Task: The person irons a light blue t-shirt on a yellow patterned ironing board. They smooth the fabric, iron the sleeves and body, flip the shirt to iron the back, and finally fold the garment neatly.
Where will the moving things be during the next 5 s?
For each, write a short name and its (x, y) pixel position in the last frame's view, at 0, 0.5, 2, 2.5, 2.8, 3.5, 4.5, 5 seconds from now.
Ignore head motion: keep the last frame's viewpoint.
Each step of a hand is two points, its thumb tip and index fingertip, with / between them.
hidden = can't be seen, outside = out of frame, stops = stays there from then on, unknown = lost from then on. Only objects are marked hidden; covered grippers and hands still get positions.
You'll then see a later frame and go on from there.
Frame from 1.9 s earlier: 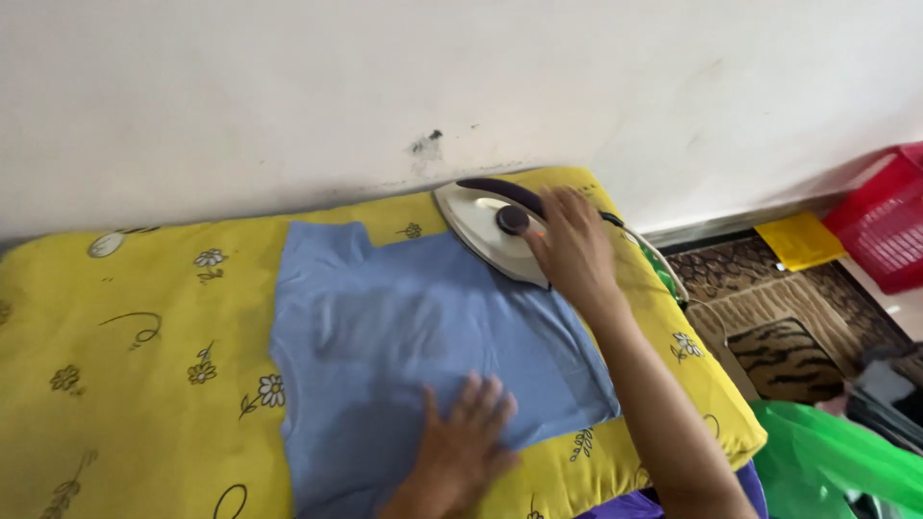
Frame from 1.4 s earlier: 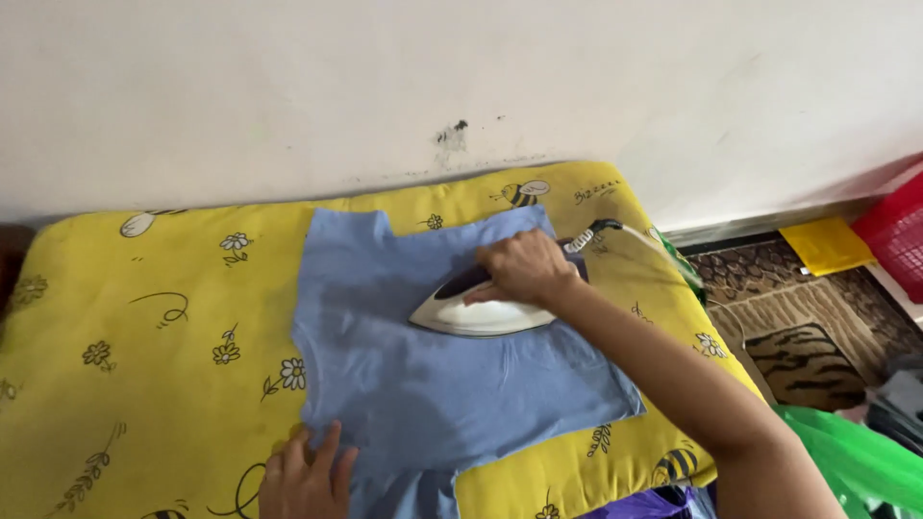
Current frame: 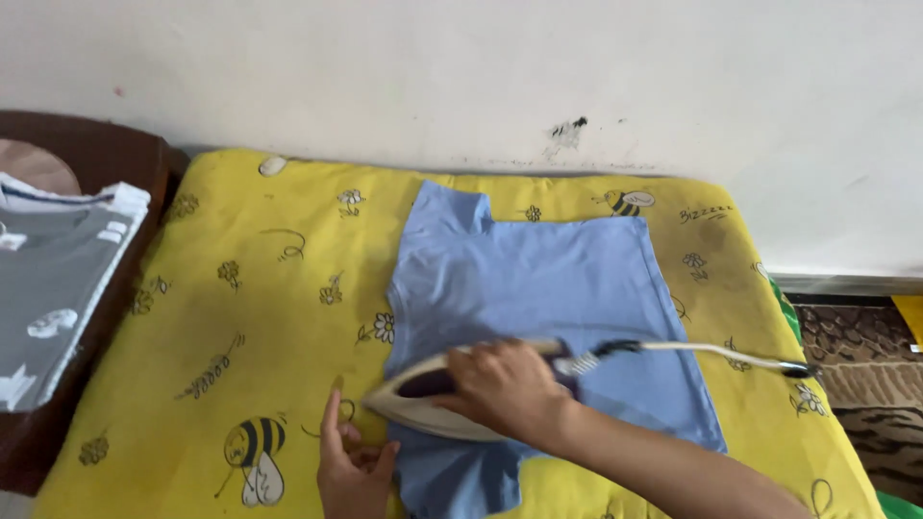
white and purple iron: (469, 392) (441, 291) (693, 432) (615, 443) (642, 446) (561, 247) (644, 286) (618, 377)
left hand: (393, 443)/(331, 391) (392, 441)/(334, 389) (481, 483)/(483, 479) (468, 486)/(457, 503) (472, 489)/(461, 495) (508, 240)/(498, 216) (567, 251)/(558, 223) (505, 351)/(495, 309)
right hand: (440, 401)/(473, 371) (403, 274)/(440, 264) (665, 437)/(704, 418) (604, 447)/(630, 444) (611, 466)/(651, 440) (553, 212)/(577, 211) (642, 248)/(665, 249) (597, 375)/(631, 353)

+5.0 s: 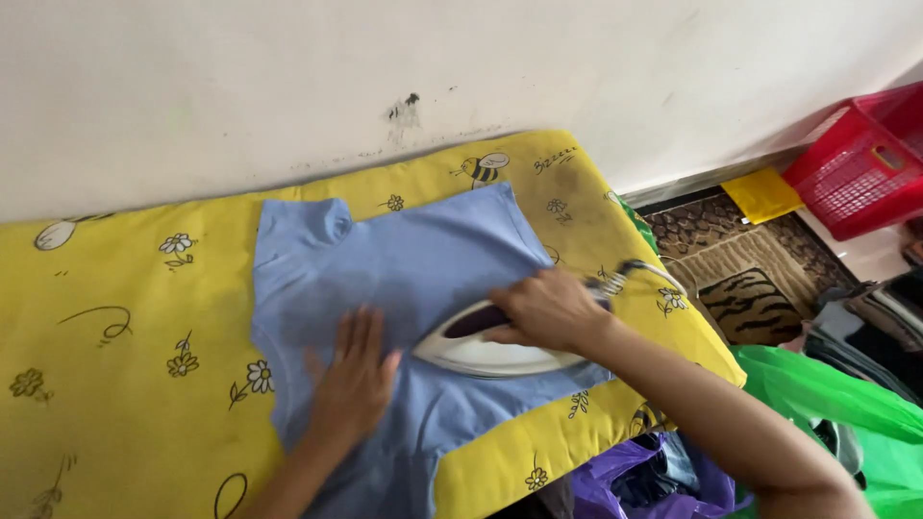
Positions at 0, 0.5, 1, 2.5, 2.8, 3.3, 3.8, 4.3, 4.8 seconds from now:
white and purple iron: (505, 339) (623, 344) (604, 214) (604, 214) (604, 214) (604, 214) (604, 214) (604, 214) (590, 210)
light blue t-shirt: (411, 324) (411, 324) (411, 324) (411, 324) (441, 359) (436, 342) (432, 346) (431, 337) (431, 337)
left hand: (399, 348)/(378, 310) (354, 414)/(328, 365) (358, 296)/(340, 267) unknown
right hand: (485, 344)/(511, 311) (602, 326)/(622, 317) (540, 170)/(546, 164) (591, 386)/(571, 364) (615, 384)/(598, 380) (571, 306)/(588, 328) (578, 322)/(597, 337) (512, 391)/(522, 332) (564, 177)/(590, 165)

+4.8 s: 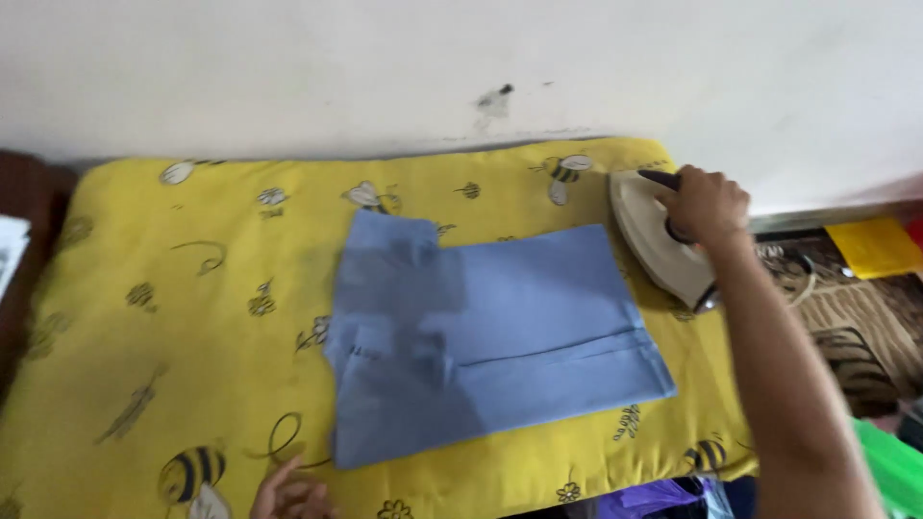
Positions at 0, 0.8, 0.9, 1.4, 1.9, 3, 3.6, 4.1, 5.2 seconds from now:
white and purple iron: (674, 235) (448, 430) (441, 430) (545, 426) (627, 378) (678, 247) stops
light blue t-shirt: (490, 339) (490, 339) (490, 339) (490, 339) (490, 339) (486, 337) (488, 330) (484, 338) (496, 374)
left hand: (307, 468)/(305, 459) (335, 470)/(335, 489) (326, 470)/(327, 486) (421, 495)/(392, 426) (421, 493)/(391, 422) (320, 390)/(368, 390) (402, 449)/(384, 423) (379, 252)/(347, 231) (339, 389)/(396, 336)
right hand: (651, 197)/(682, 188) (410, 462)/(444, 425) (401, 462)/(438, 428) (510, 445)/(541, 416) (596, 363)/(634, 356) (438, 398)/(442, 407) (439, 439)/(424, 376) (579, 254)/(558, 227) (601, 330)/(601, 282)

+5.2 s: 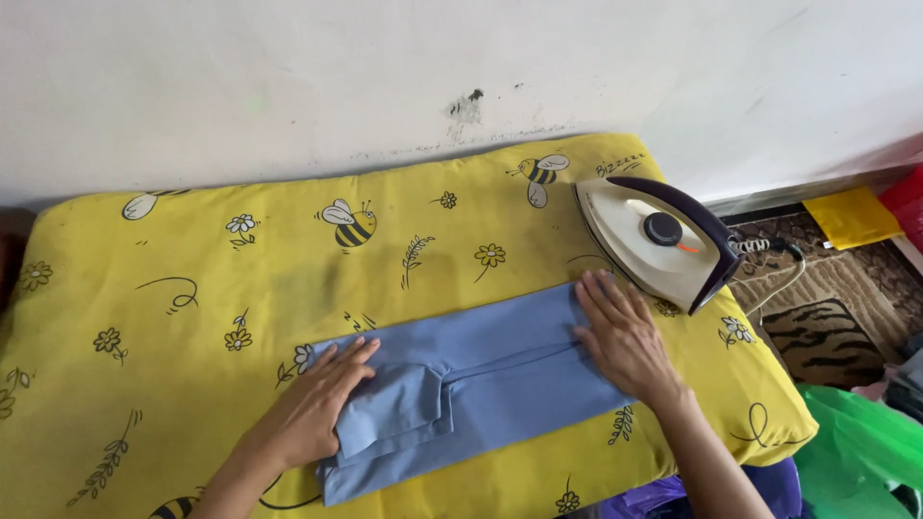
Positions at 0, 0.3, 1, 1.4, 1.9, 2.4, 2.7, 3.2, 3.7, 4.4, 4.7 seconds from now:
white and purple iron: (659, 241) (659, 241) (659, 241) (659, 241) (659, 241) (551, 310) (550, 307) (660, 259) (464, 360) (505, 230) (534, 224)
left hand: (325, 415)/(379, 356) (332, 431)/(381, 383) (341, 380)/(315, 322) (328, 338)/(310, 338) (350, 334)/(328, 309) (434, 336)/(419, 300) (431, 334)/(417, 297) (434, 340)/(416, 295) (335, 389)/(267, 352) (332, 390)/(250, 357) (504, 364)/(449, 308)
right hand: (587, 331)/(583, 283) (521, 342)/(507, 316) (427, 351)/(417, 322) (454, 348)/(456, 309) (656, 210)/(683, 182) (524, 326)/(552, 284) (522, 335)/(553, 292) (623, 248)/(664, 232) (421, 354)/(467, 318) (468, 232)/(498, 193) (600, 285)/(636, 306)

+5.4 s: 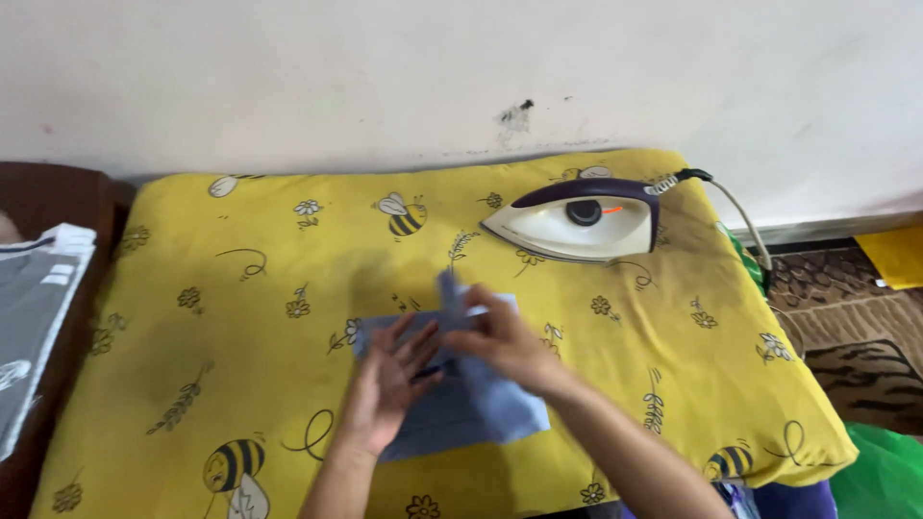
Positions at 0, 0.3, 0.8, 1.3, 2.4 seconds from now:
left hand: (382, 331)/(417, 315) (399, 358)/(373, 333) (417, 358)/(393, 308) (384, 342)/(391, 309) (399, 318)/(390, 305)
right hand: (450, 339)/(458, 319) (477, 282)/(480, 274) (473, 315)/(485, 284) (492, 339)/(512, 319) (532, 249)/(526, 223)

